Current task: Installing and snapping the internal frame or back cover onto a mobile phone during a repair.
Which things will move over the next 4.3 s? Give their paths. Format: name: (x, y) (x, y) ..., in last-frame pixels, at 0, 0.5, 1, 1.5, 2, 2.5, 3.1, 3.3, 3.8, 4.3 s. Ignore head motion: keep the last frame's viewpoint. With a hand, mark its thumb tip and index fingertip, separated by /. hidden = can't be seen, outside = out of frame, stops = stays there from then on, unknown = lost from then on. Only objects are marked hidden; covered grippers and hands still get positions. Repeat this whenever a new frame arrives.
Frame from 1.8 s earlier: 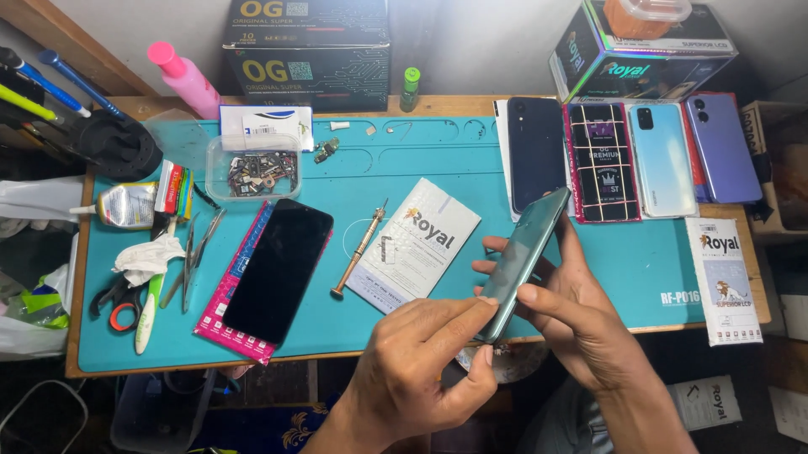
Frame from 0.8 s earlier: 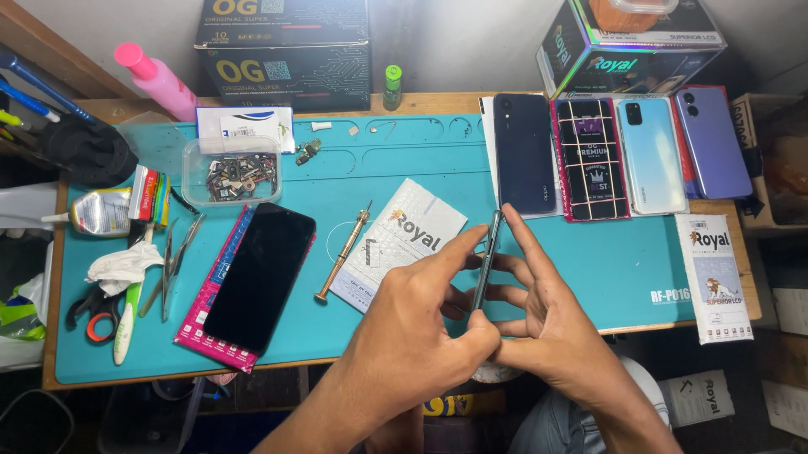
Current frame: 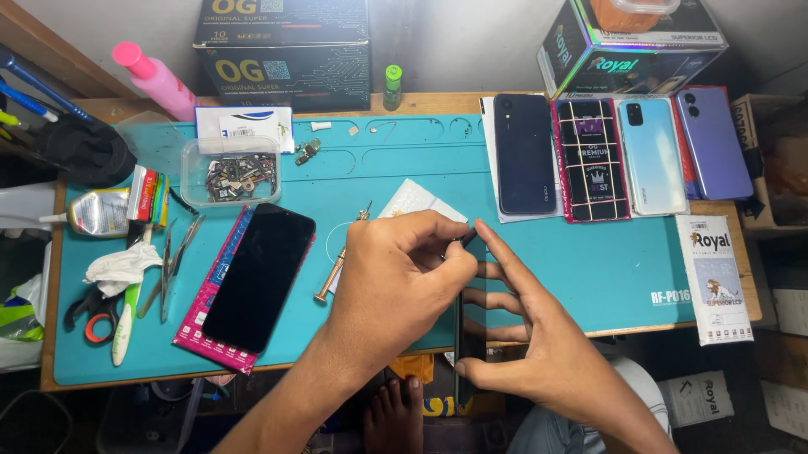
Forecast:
black smartphone body: (470, 315) (488, 302) (499, 303) (506, 309) (514, 327) (497, 295) (482, 300) (493, 284) (520, 265) (504, 288)
phone back cover: (460, 315) hidden hidden hidden hidden (493, 295) (478, 300) (489, 284) (517, 265) (499, 286)
left hand: (454, 248)/(471, 241) (452, 259)/(468, 254) (449, 285)/(478, 234) (447, 270)/(467, 273) (447, 285)/(463, 291) (486, 289)/(489, 229) (475, 297)/(477, 217) (484, 298)/(483, 221) (483, 350)/(510, 291) (480, 288)/(484, 230)
right hand: (464, 366)/(477, 223) (482, 362)/(476, 218) (513, 366)/(487, 224) (527, 352)/(483, 257) (535, 356)/(480, 276) (495, 339)/(499, 250) (483, 351)/(488, 252) (483, 330)/(487, 248) (508, 299)/(506, 244) (491, 330)/(490, 252)

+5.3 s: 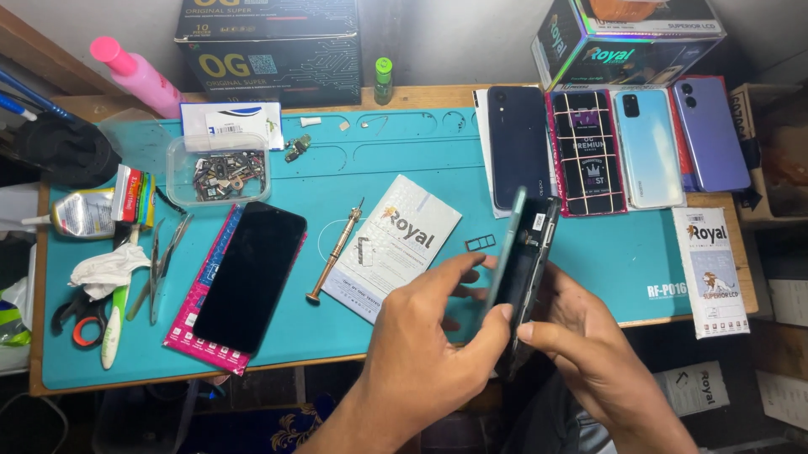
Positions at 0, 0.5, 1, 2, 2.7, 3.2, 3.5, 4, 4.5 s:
black smartphone body: (530, 284) (554, 287) (560, 281) (567, 314) (565, 331) (520, 332) (507, 320) (495, 315) (496, 312)
phone back cover: (504, 267) (471, 273) (474, 290) (427, 258) (417, 228) stops
left hand: (502, 309)/(497, 262) (461, 306)/(473, 279) (457, 328)/(465, 292) (416, 287)/(419, 261) (396, 257)/(373, 232) (497, 357)/(494, 288) (504, 365)/(464, 262) (516, 365)/(453, 254) (517, 365)/(456, 255)
right hand: (516, 326)/(502, 259) (556, 305)/(528, 261) (538, 286)/(544, 254) (575, 306)/(540, 263) (575, 324)/(542, 286) (529, 321)/(507, 293) (531, 316)/(527, 218) (526, 326)/(528, 219) (525, 325)/(528, 220)

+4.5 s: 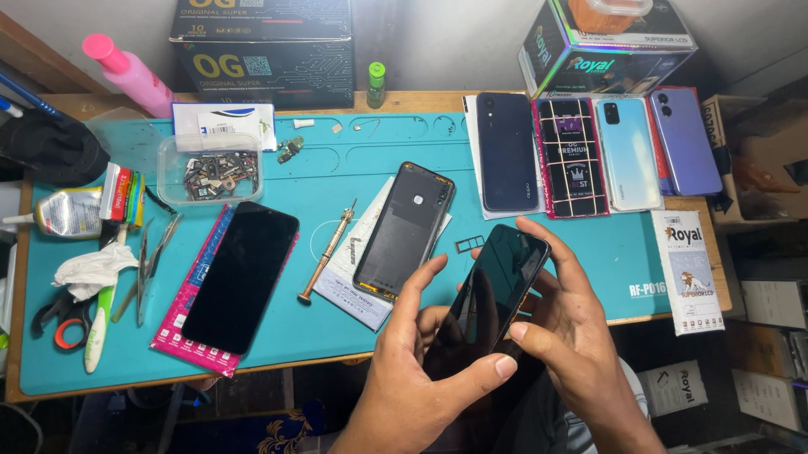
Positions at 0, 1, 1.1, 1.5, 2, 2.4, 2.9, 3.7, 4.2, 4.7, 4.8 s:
right hand: (515, 322)/(516, 221) (517, 326)/(515, 224) (516, 328)/(513, 223) (518, 328)/(515, 222) (517, 326)/(516, 223) (515, 327)/(517, 223) (517, 329)/(518, 226) (529, 315)/(522, 227) (529, 319)/(523, 229) (526, 321)/(522, 231) (534, 316)/(524, 231)

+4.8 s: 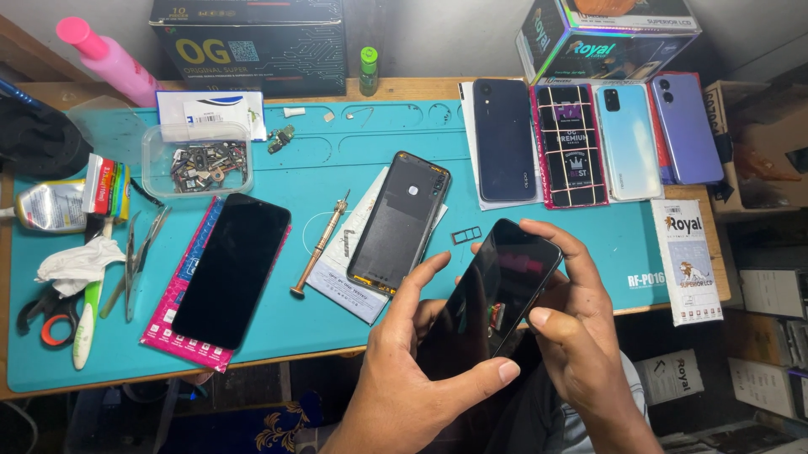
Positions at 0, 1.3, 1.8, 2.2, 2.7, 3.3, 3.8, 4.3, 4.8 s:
black smartphone body: (487, 309) (482, 322) (477, 322) (475, 322) (485, 321) (490, 320) (483, 317) (478, 320) (460, 315)
left hand: (510, 365)/(452, 251) (486, 355)/(479, 279) (478, 349)/(483, 286) (477, 350)/(485, 293) (497, 365)/(481, 289) (504, 366)/(481, 288) (493, 352)/(482, 291) (452, 317)/(462, 292) (439, 303)/(450, 302)
right hand: (532, 310)/(521, 222) (490, 331)/(517, 219) (482, 328)/(513, 219) (482, 327)/(512, 220) (504, 316)/(507, 233) (507, 318)/(509, 237) (493, 319)/(469, 262) (473, 315)/(449, 251) (454, 312)/(457, 242)

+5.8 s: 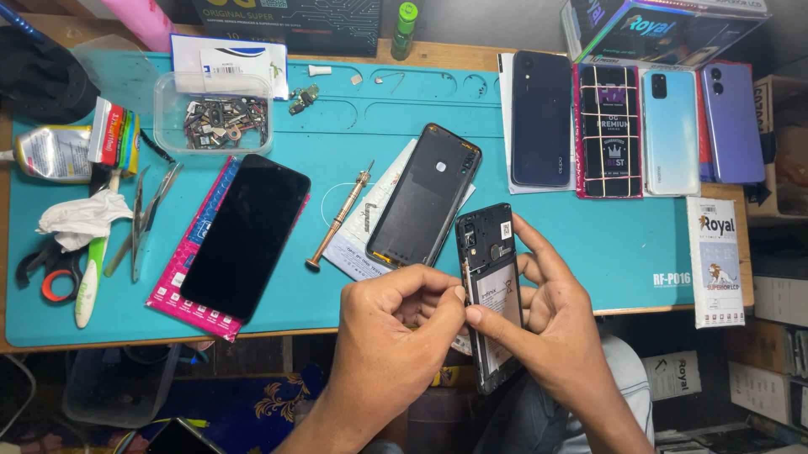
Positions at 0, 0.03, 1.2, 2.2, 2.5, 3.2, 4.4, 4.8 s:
left hand: (458, 293)/(468, 306) (459, 293)/(468, 306) (457, 297)/(467, 301) (458, 296)/(473, 291) (456, 298)/(466, 302) (457, 292)/(474, 290) (466, 297)/(476, 298) (469, 302)/(480, 301)
right hand: (471, 310)/(512, 211) (470, 310)/(513, 211) (467, 309)/(527, 209) (469, 309)/(536, 213) (466, 312)/(543, 213) (468, 311)/(532, 215) (478, 313)/(509, 219) (487, 317)/(495, 224)

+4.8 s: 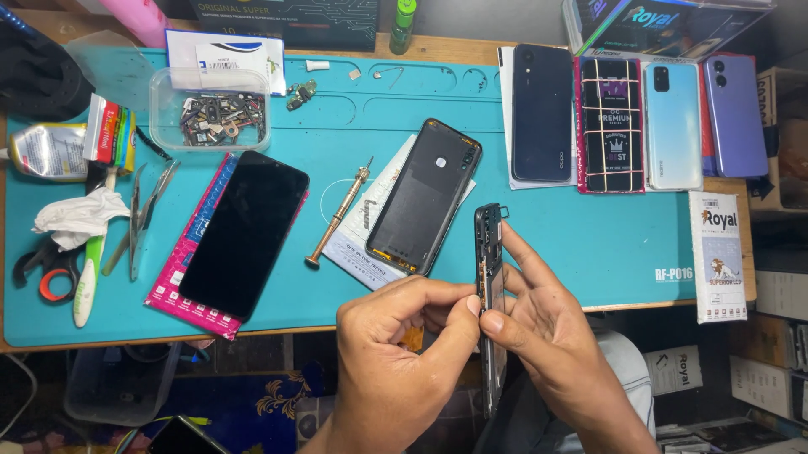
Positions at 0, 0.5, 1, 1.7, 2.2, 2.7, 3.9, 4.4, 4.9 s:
black smartphone body: (491, 309) (501, 290) (506, 288) (510, 284) (504, 282) (496, 303) (495, 311) (501, 302) (511, 291)
right hand: (488, 314)/(496, 220) (476, 310)/(535, 209) (477, 313)/(550, 207) (477, 311)/(554, 208) (470, 309)/(555, 207) (487, 311)/(503, 212) (494, 308)/(493, 228) (489, 309)/(511, 219) (489, 316)/(542, 214)

